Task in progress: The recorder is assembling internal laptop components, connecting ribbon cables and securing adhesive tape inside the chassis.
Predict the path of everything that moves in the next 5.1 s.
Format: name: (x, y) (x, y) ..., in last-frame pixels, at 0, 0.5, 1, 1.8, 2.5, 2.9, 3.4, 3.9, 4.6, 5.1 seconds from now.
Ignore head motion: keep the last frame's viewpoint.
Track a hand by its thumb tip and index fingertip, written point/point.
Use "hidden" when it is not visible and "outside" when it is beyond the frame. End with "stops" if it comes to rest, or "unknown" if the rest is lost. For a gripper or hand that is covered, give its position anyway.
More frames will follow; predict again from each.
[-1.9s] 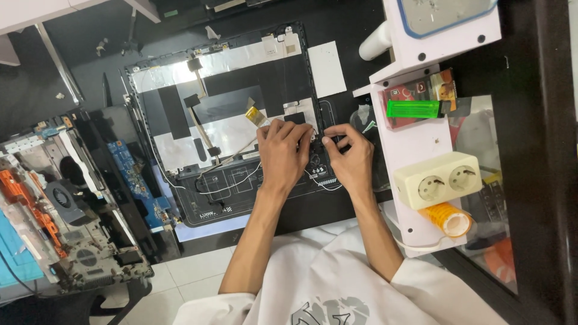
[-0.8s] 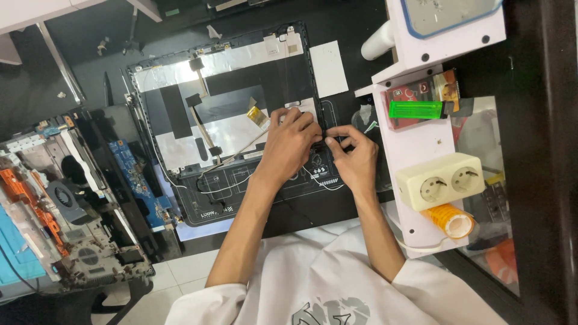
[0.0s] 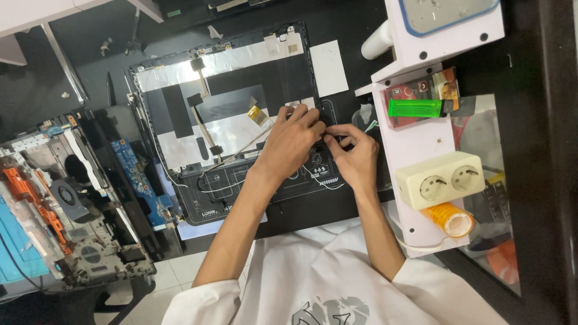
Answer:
left hand: (309, 141)/(318, 132) (305, 145)/(313, 138) (309, 140)/(312, 136) (307, 151)/(307, 143) (302, 164)/(310, 149) (305, 158)/(307, 150) (306, 148)/(308, 139) (308, 145)/(316, 137) (303, 143)/(308, 140) (308, 138)/(311, 135)
right hand: (327, 138)/(331, 129) (327, 137)/(330, 129) (327, 140)/(323, 134) (331, 152)/(320, 139) (331, 150)/(320, 139) (327, 148)/(320, 138) (330, 150)/(322, 140) (333, 153)/(322, 140) (333, 155)/(319, 140) (332, 159)/(316, 141)

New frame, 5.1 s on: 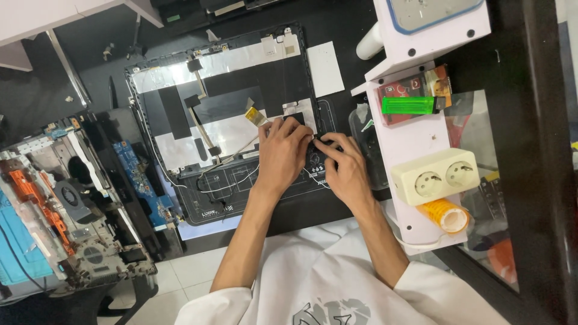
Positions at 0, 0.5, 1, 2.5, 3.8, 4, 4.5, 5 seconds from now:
left hand: (308, 138)/(311, 134) (307, 141)/(316, 131) (306, 140)/(317, 131) (303, 141)/(310, 139) (305, 152)/(313, 146) (302, 151)/(311, 145) (303, 145)/(307, 141) (304, 147)/(305, 142)
right hand: (332, 158)/(316, 141) (329, 159)/(317, 142) (329, 145)/(328, 136) (328, 143)/(320, 139) (326, 141)/(330, 135) (325, 141)/(329, 135) (327, 141)/(321, 139) (327, 144)/(319, 140)

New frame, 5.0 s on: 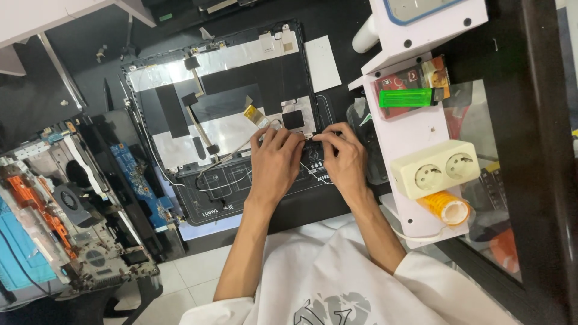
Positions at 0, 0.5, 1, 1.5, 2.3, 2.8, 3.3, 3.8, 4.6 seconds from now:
left hand: (301, 145)/(302, 140) (301, 156)/(304, 145) (298, 157)/(301, 148) (298, 142)/(296, 138) (303, 162)/(304, 148) (304, 160)/(304, 149) (301, 155)/(311, 140) (301, 155)/(311, 143) (308, 145)/(306, 142)

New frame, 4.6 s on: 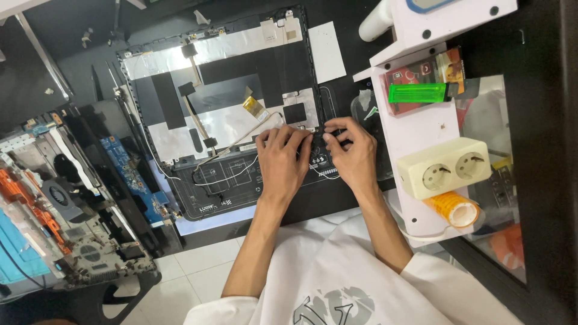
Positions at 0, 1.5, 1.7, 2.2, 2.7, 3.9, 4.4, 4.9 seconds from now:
left hand: (311, 139)/(308, 135) (307, 145)/(309, 134) (302, 149)/(319, 130) (301, 148)/(319, 127) (304, 139)/(316, 122) (299, 140)/(299, 132) (302, 135)/(298, 132) (301, 143)/(302, 136)

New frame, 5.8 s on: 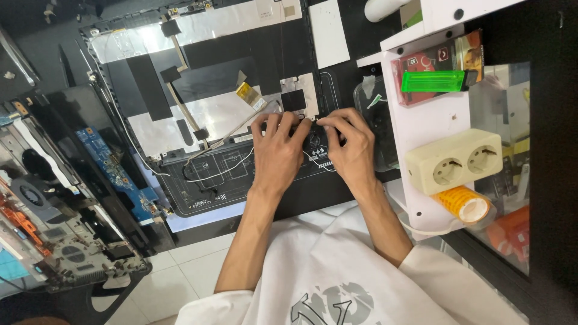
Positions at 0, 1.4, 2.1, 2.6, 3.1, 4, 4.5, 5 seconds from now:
left hand: (296, 139)/(307, 120) (299, 134)/(311, 119) (297, 130)/(309, 124) (302, 127)/(309, 125) (299, 124)/(304, 123) (303, 121)/(304, 117) (307, 127)/(308, 122) (306, 127)/(307, 120)

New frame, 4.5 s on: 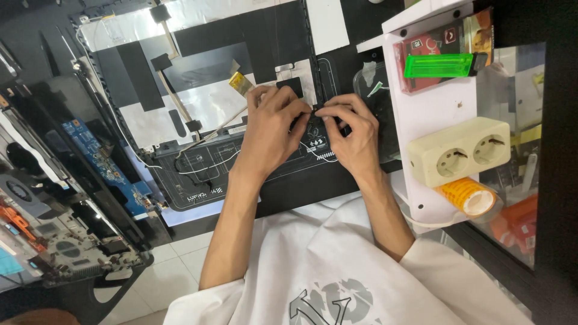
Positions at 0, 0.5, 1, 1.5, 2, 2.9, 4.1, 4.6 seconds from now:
thin white antenna wire: (309, 151) (313, 153) (314, 152) (312, 152) (315, 152) (315, 153) (325, 160) (324, 160)
left hand: (306, 119)/(307, 113) (305, 119)/(306, 112) (304, 126)/(307, 112) (297, 124)/(298, 115) (309, 135)/(311, 122) (305, 135)/(306, 122) (311, 141)/(310, 113) (310, 140)/(309, 112)
right hand: (327, 115)/(318, 111) (327, 117)/(317, 109) (328, 117)/(318, 108) (328, 117)/(317, 109) (328, 117)/(317, 108) (328, 117)/(316, 109) (327, 104)/(327, 94) (327, 105)/(330, 101)

